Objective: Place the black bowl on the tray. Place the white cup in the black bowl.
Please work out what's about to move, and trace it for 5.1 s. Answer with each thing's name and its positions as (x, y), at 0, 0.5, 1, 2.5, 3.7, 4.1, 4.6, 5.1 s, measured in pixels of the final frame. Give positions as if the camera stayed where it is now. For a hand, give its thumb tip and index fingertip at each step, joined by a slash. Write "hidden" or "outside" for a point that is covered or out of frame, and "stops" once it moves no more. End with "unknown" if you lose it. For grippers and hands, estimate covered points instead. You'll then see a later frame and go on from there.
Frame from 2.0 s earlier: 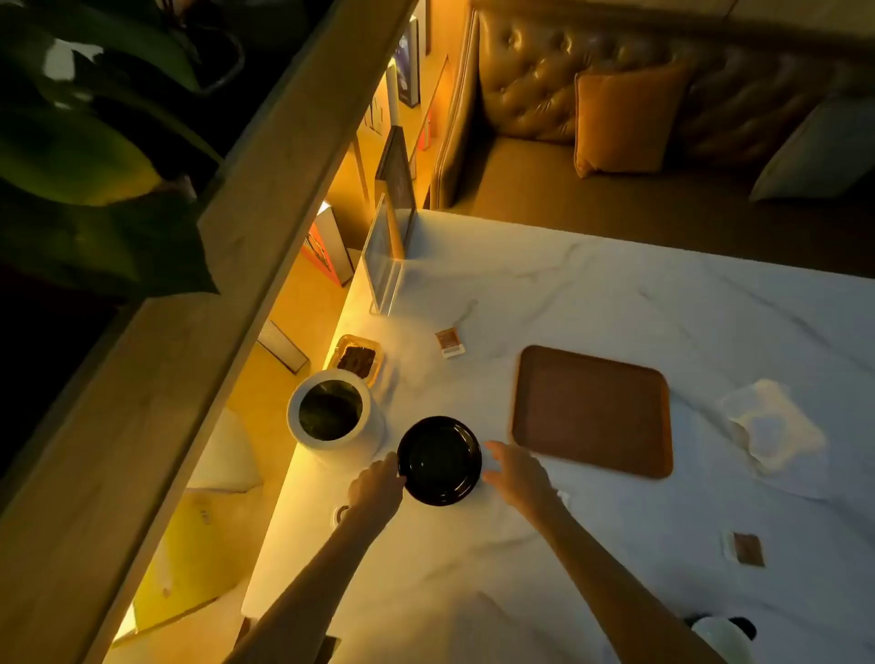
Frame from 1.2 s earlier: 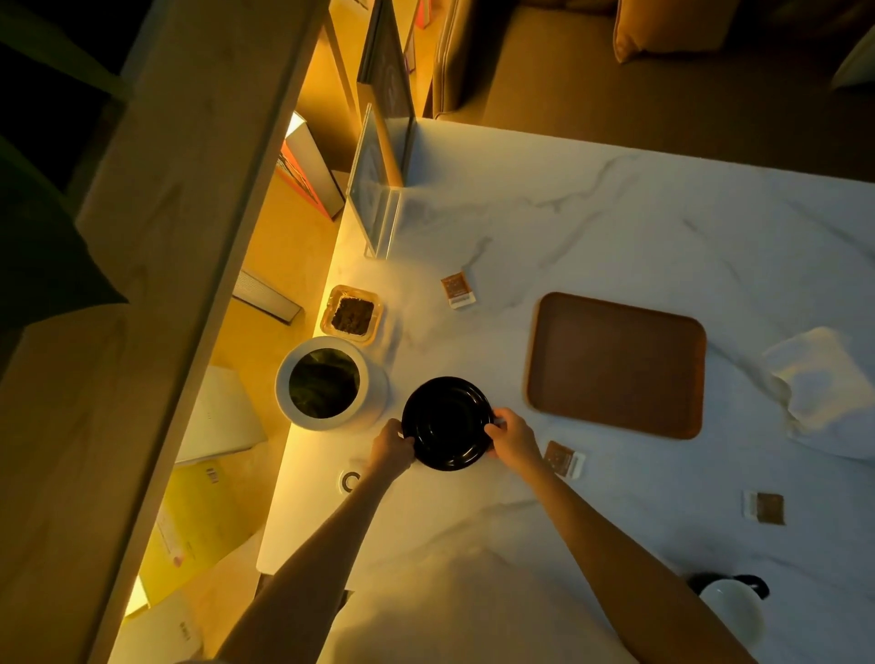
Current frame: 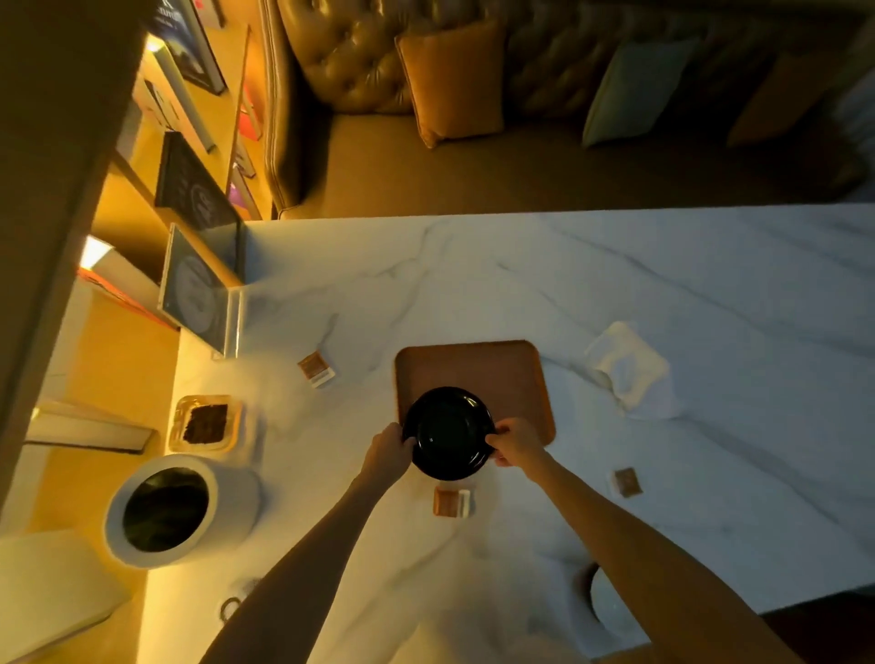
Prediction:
black bowl: (448, 433) (441, 394) stops
white cup: (615, 602) (615, 602) (615, 602) (615, 602) (624, 598) (591, 595) (491, 562) (458, 449)
left hand: (411, 437)/(405, 441) (409, 399)/(402, 403) (406, 397)/(393, 386) (461, 510)/(450, 482) (610, 598)/(605, 581) (576, 603)/(558, 584) (472, 581)/(454, 550) (437, 458)/(430, 442)
right hand: (496, 444)/(495, 448) (478, 391)/(476, 397) (478, 393)/(482, 381) (558, 510)/(555, 491) (656, 615)/(648, 588) (630, 611)/(610, 596) (528, 566)/(512, 536) (485, 448)/(477, 438)

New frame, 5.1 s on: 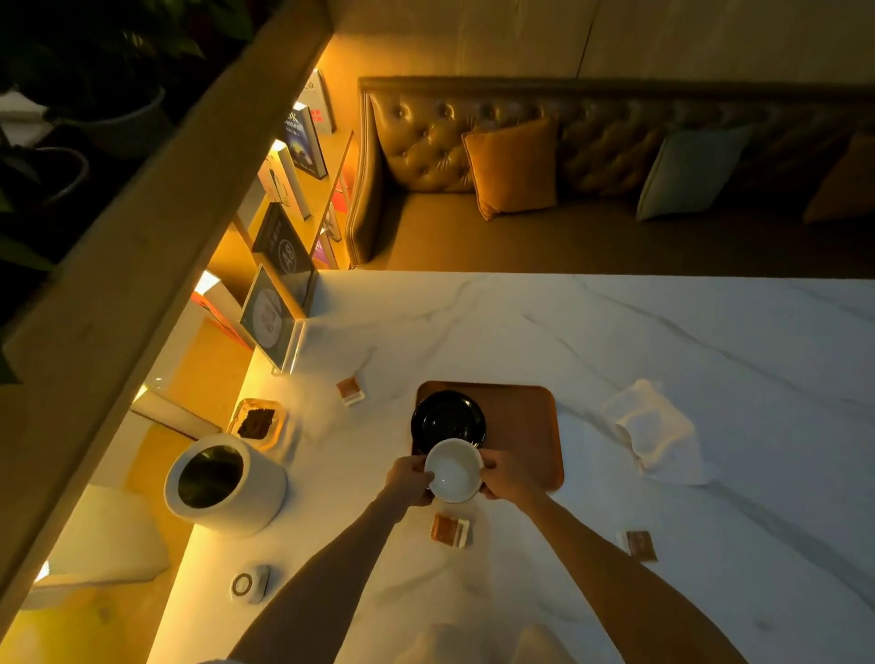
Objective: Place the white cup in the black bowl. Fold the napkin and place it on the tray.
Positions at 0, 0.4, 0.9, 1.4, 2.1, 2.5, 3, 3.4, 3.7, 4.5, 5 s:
white cup: (454, 470) (447, 424) stops
left hand: (431, 473)/(430, 460) (426, 427)/(422, 416) (430, 425)/(422, 416) (452, 448)/(432, 397) (453, 447)/(430, 399) (446, 449)/(422, 398) (411, 511)/(395, 489) (417, 507)/(404, 492) (480, 476)/(477, 479) (629, 446)/(634, 434) (656, 421)/(654, 416)
right hand: (476, 469)/(473, 462) (468, 419)/(467, 408) (466, 414)/(466, 403) (448, 450)/(460, 392) (450, 444)/(458, 390) (453, 441)/(467, 390) (498, 523)/(507, 492) (504, 510)/(514, 487) (572, 478)/(572, 478) (654, 471)/(652, 457) (679, 442)/(676, 431)

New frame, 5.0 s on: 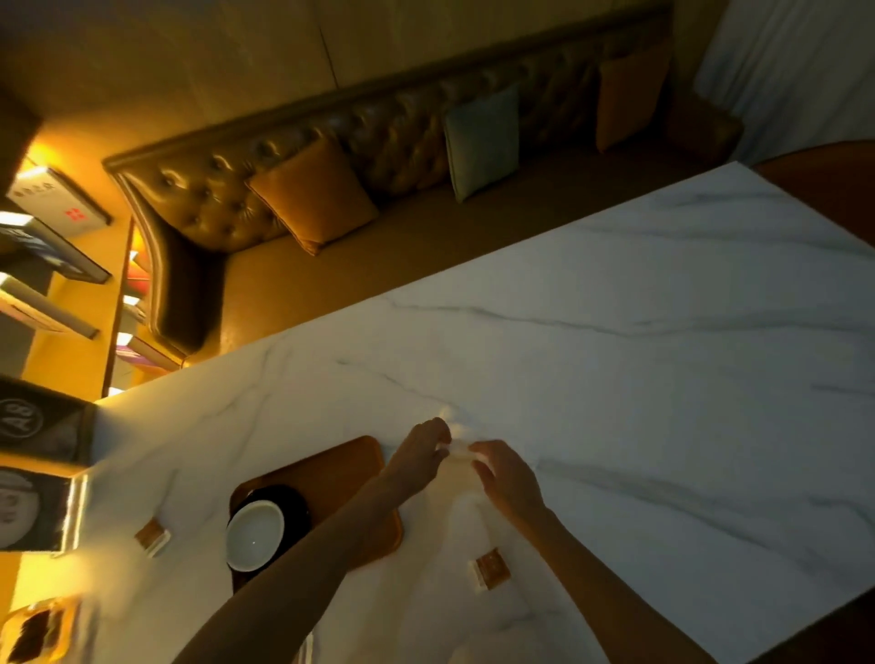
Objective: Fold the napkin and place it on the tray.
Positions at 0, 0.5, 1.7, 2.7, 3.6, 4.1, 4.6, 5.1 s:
white napkin: (461, 449) (447, 460) (460, 576) (512, 495) (521, 498) (451, 446) (455, 460) (465, 471)
left hand: (444, 447)/(443, 441) (341, 451)/(343, 453) (368, 550)/(380, 526) (468, 615)/(453, 546) (444, 611)/(444, 576) (186, 522)/(212, 506) (143, 536)/(186, 527) (262, 509)/(300, 516)
right hand: (474, 458)/(474, 444) (479, 414)/(461, 427) (404, 541)/(417, 502) (497, 481)/(512, 417) (610, 437)/(619, 385) (670, 455)/(691, 413) (715, 479)/(719, 439) (628, 468)/(624, 427)

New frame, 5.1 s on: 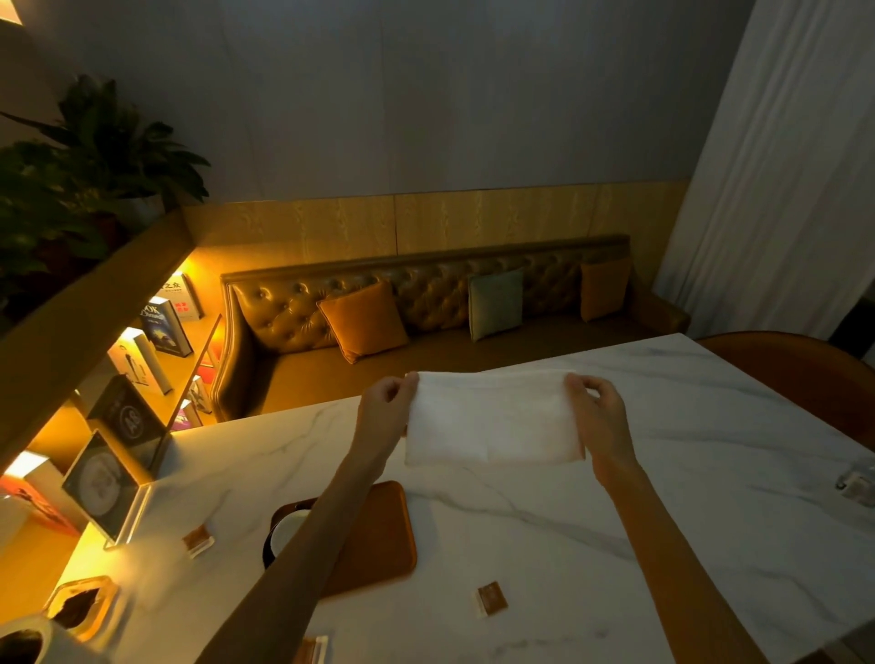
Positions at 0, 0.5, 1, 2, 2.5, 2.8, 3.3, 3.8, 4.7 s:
white napkin: (492, 418) (477, 434) (453, 445) (457, 453) (457, 451) (450, 446) (448, 441) (438, 464) (376, 547)
left hand: (414, 373)/(425, 386) (467, 404)/(472, 402) (431, 416)/(422, 400) (427, 450)/(422, 437) (438, 439)/(439, 415) (444, 466)/(447, 424) (437, 452)/(437, 450) (405, 468)/(401, 452) (346, 564)/(343, 558)
right hand: (572, 375)/(573, 373) (480, 400)/(473, 391) (472, 413)/(465, 401) (492, 451)/(488, 422) (462, 433)/(469, 419) unknown

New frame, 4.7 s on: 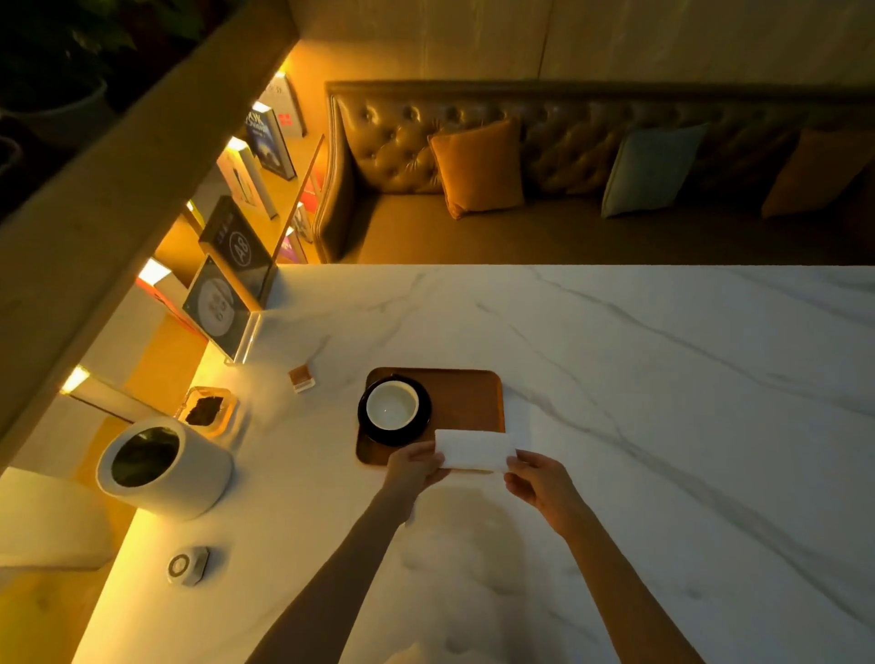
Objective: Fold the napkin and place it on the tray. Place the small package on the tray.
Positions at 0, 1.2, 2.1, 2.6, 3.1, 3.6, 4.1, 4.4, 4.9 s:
small brown packet: (301, 378) (301, 378) (301, 378) (301, 378) (300, 375) (291, 410) (298, 499) (282, 507) (316, 510)
left hand: (443, 462)/(439, 451) (460, 470)/(454, 432) (317, 469)/(324, 470) (264, 384)/(270, 391) (289, 375)/(292, 369) (287, 406)/(298, 409) (299, 489)/(292, 490) (283, 500)/(282, 497) (314, 523)/(317, 508)
right hand: (508, 461)/(506, 456) (469, 459)/(481, 438) (403, 454)/(406, 458) (304, 370)/(309, 376) (302, 370)/(311, 372) (287, 409)/(299, 411) (385, 489)/(390, 484) (378, 503)/(392, 502) (378, 514)/(384, 510)

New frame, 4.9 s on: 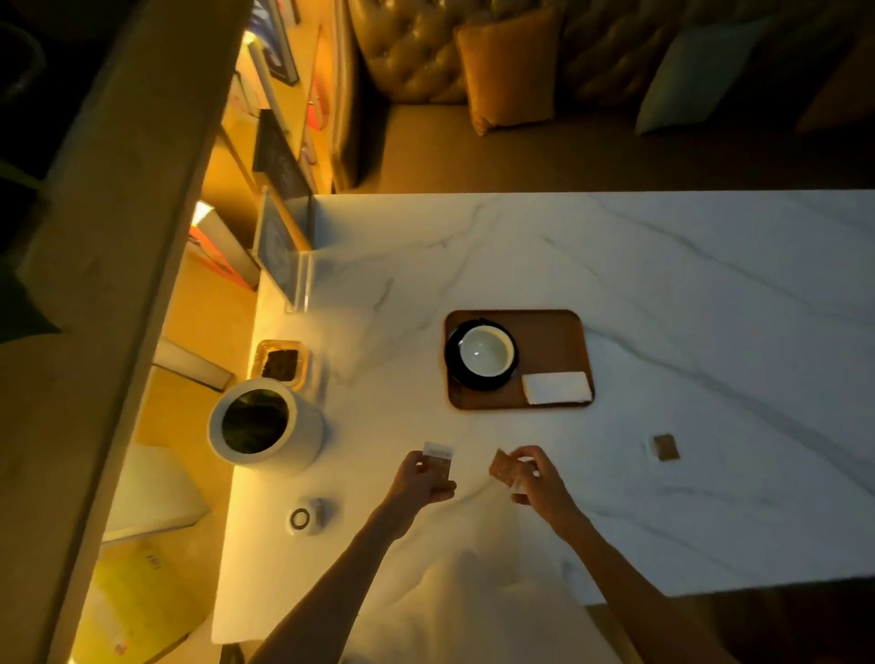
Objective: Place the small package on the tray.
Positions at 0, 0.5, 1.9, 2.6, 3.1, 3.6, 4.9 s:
small brown packet: (436, 460) (546, 465) (651, 435) (661, 426) (665, 417) (680, 412) (655, 426)
small brown packet: (509, 470) (551, 459) hidden hidden hidden hidden hidden
small brown packet: (662, 446) (662, 446) (632, 428) (636, 419) (638, 409) (651, 404) (629, 420)
left hand: (444, 474)/(438, 459) (565, 477)/(550, 458) (672, 429)/(651, 426) (674, 425)/(668, 417) (684, 412)/(644, 401) (699, 414)/(677, 412) (659, 425)/(643, 417)
right hand: (509, 462)/(511, 458) (559, 461)/(558, 445) (663, 433)/(668, 417) (684, 417)/(686, 412) (673, 448)/(681, 399) (680, 441)/(686, 389) (678, 420)/(670, 412)

